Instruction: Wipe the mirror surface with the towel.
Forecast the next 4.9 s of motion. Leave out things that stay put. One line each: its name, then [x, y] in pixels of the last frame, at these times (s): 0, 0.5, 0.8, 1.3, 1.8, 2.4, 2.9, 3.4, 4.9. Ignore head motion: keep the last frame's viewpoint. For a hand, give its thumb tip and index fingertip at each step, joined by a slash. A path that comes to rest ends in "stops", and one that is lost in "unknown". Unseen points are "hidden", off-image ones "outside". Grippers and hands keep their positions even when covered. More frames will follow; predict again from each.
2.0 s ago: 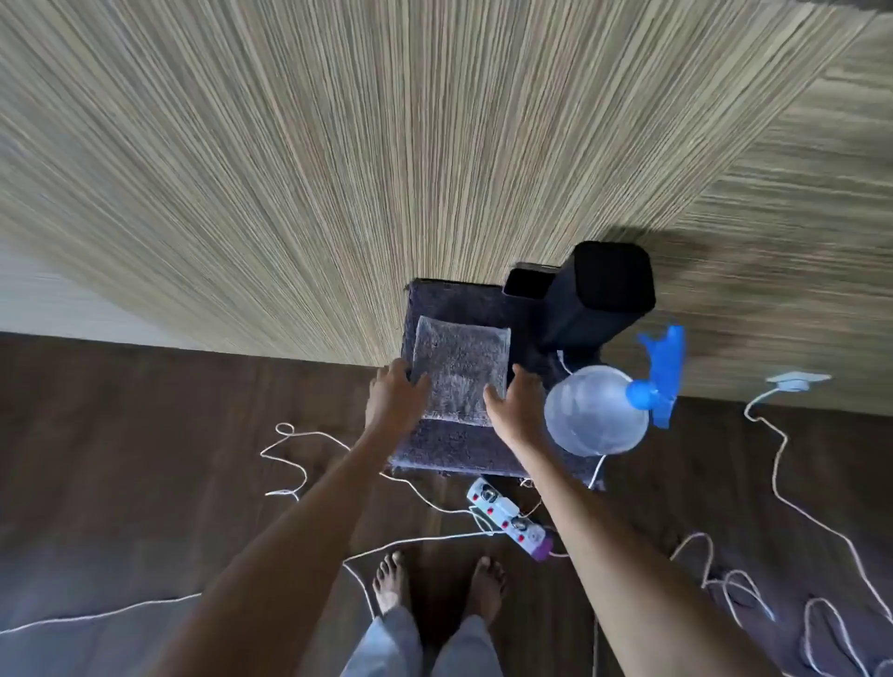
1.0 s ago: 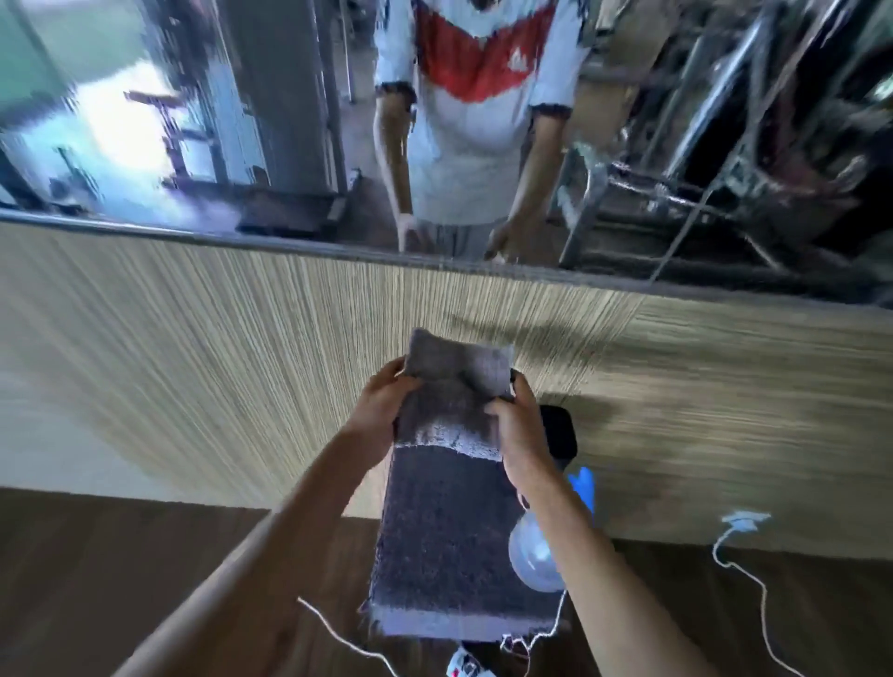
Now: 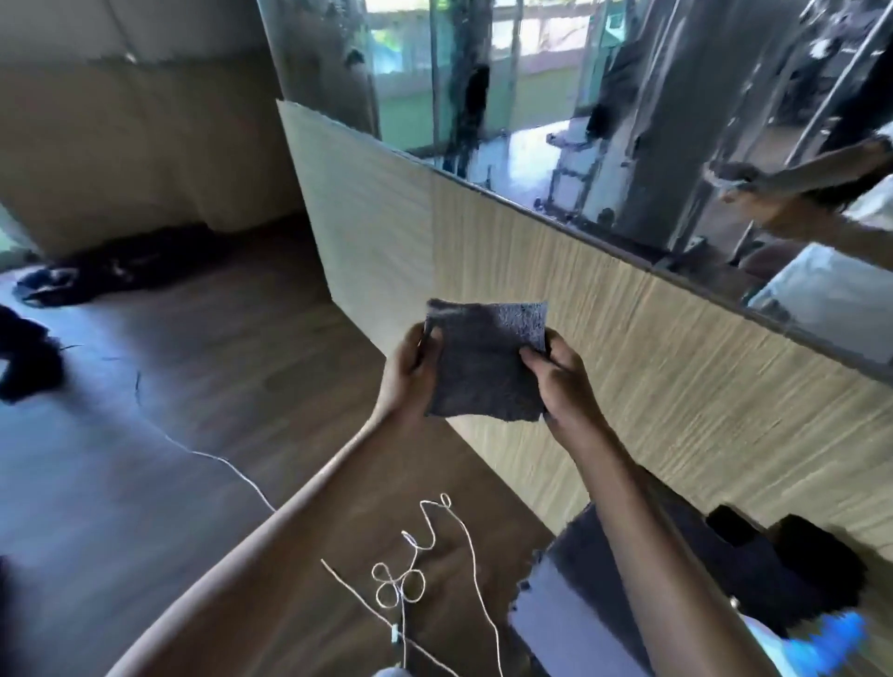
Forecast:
folded grey towel: [484, 359] [343, 325] [278, 294] [247, 228] [303, 97] outside outside outside outside
left hand: [436, 331]/[441, 349] [300, 312]/[312, 313] [249, 284]/[255, 287] [225, 212]/[227, 215] [282, 78]/[285, 85] outside outside outside outside
right hand: [520, 349]/[509, 333] [372, 305]/[359, 301] [301, 277]/[295, 273] [265, 216]/[262, 214] [328, 89]/[325, 93] outside outside outside outside

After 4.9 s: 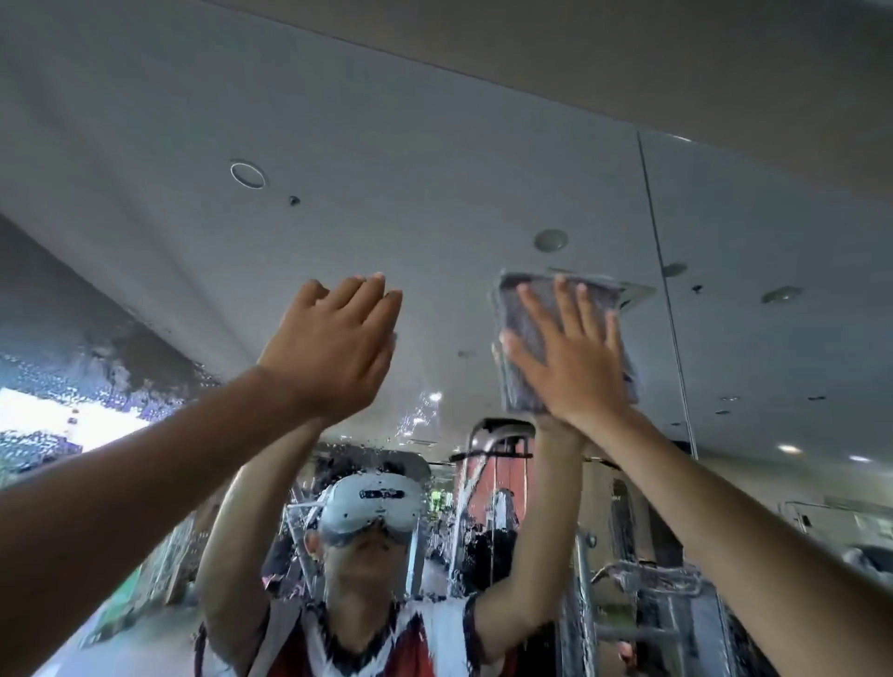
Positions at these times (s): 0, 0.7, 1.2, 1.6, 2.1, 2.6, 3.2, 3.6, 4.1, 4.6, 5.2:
folded grey towel: [562, 343] [519, 306] [508, 316] [509, 340] [481, 339] [486, 335] [479, 393] [506, 317] [539, 329] [562, 359] [542, 383]
left hand: [386, 336]/[378, 304] [375, 315]/[378, 268] [376, 316]/[378, 269] [377, 315]/[377, 271] [389, 316]/[378, 284] [391, 324]/[384, 266] [394, 333]/[381, 274] [379, 370]/[369, 314] [380, 372]/[370, 313] [379, 373]/[370, 313] [365, 436]/[357, 367]
right hand: [509, 330]/[529, 281] [479, 289]/[487, 246] [444, 302]/[467, 258] [474, 326]/[484, 279] [446, 332]/[452, 281] [448, 324]/[459, 274] [447, 402]/[446, 348] [466, 302]/[485, 260] [502, 309]/[522, 270] [527, 341]/[546, 301] [504, 367]/[528, 323]

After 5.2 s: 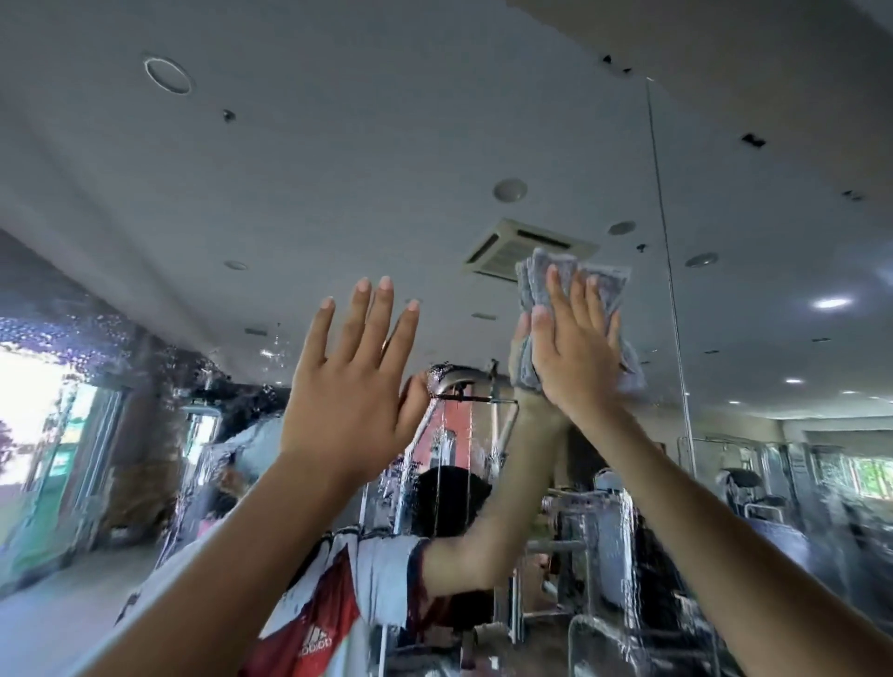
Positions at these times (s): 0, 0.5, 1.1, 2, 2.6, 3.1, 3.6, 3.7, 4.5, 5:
folded grey towel: [573, 324] [586, 393] [591, 389] [527, 499] [565, 544] [525, 582] [518, 595] [554, 647] [576, 587] [599, 649]
left hand: [420, 368]/[404, 301] [419, 378]/[400, 308] [420, 405]/[405, 338] [400, 472]/[391, 397] [404, 473]/[384, 394] [392, 553]/[380, 470] [389, 573]/[375, 489] [383, 600]/[370, 508] [376, 650]/[366, 559] outside/[365, 602]
right hand: [544, 307]/[557, 267] [559, 378]/[563, 334] [566, 371]/[580, 331] [497, 507]/[493, 440] [537, 553]/[532, 486] [486, 598]/[483, 523] [468, 611]/[473, 536] [511, 660]/[512, 581] [527, 570]/[547, 504] [544, 627]/[569, 552]

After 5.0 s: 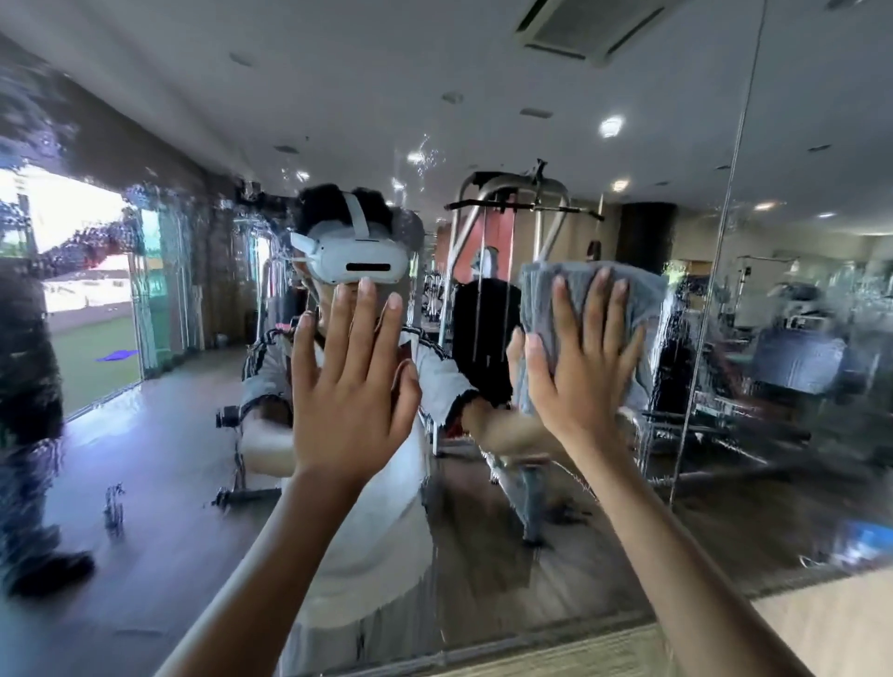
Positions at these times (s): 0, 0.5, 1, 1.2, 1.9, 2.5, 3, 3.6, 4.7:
folded grey towel: [586, 339] [596, 380] [591, 427] [563, 379] [516, 524] [527, 551] [519, 564] [548, 530] [535, 466]
left hand: [402, 357]/[383, 292] [398, 392]/[383, 330] [393, 399]/[376, 339] [398, 433]/[378, 377] [375, 506]/[354, 453] [376, 514]/[353, 461] [376, 517]/[353, 465] [375, 517]/[355, 463] [391, 422]/[380, 363]
right hand: [540, 324]/[573, 270] [545, 366]/[582, 313] [558, 419]/[577, 370] [526, 371]/[550, 325] [478, 534]/[480, 485] [495, 569]/[489, 524] [485, 580]/[480, 535] [511, 537]/[514, 491] [496, 477]/[497, 430]

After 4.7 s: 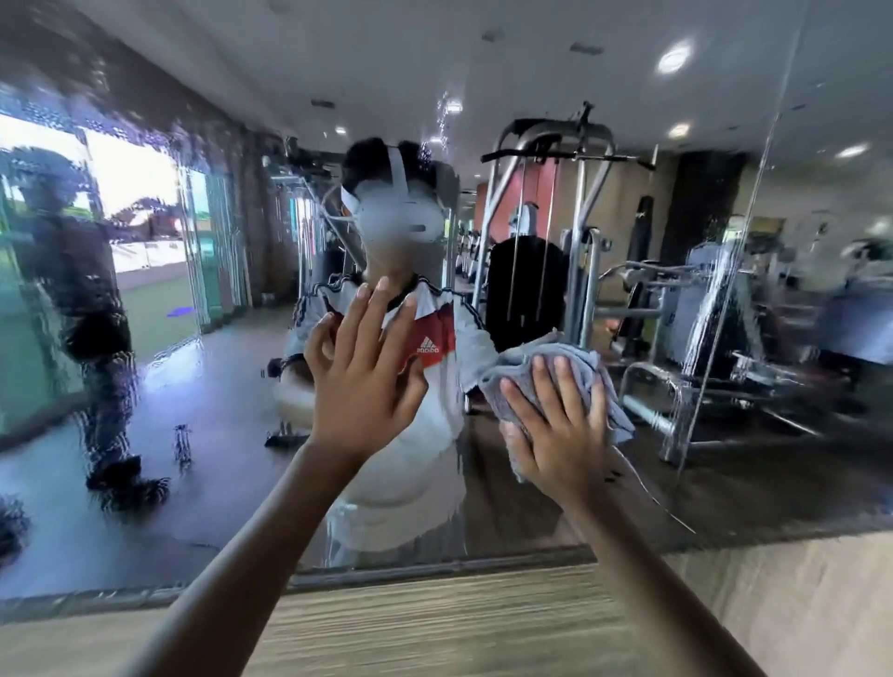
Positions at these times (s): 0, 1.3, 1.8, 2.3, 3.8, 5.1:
folded grey towel: [550, 399] [640, 237] [626, 220] [563, 204] outside outside
left hand: [412, 350]/[403, 295] [394, 225]/[382, 158] [405, 109]/[381, 19] [399, 81]/outside outside outside
right hand: [512, 409]/[514, 365] [604, 213]/[634, 159] [590, 213]/[606, 159] [524, 225]/[520, 162] outside outside

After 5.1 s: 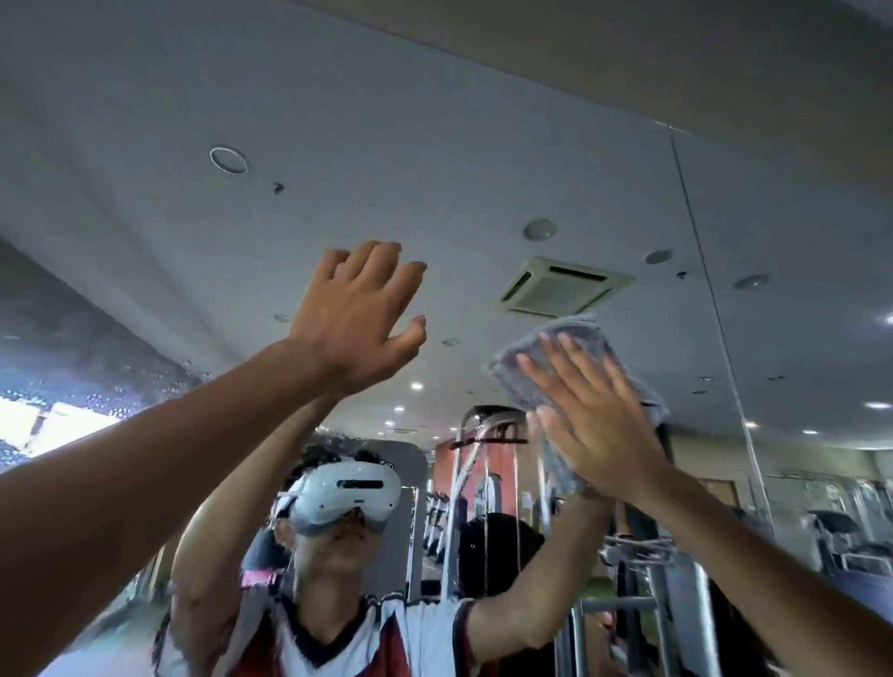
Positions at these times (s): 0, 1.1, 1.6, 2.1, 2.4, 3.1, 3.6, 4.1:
folded grey towel: [572, 395] [552, 331] [465, 294] [428, 266] [470, 325] [485, 343] [491, 436] [448, 498]
left hand: [421, 318]/[409, 276] [399, 306]/[369, 234] [364, 321]/[350, 261] [323, 350]/[314, 275] [308, 353]/[299, 287] [308, 413]/[300, 346] [299, 435]/[291, 362] [293, 477]/[288, 400]
right hand: [541, 399]/[529, 350] [522, 331]/[507, 284] [428, 298]/[417, 249] [386, 247]/[395, 203] [442, 326]/[441, 278] [447, 326]/[460, 281] [447, 432]/[461, 370] [418, 505]/[423, 438]

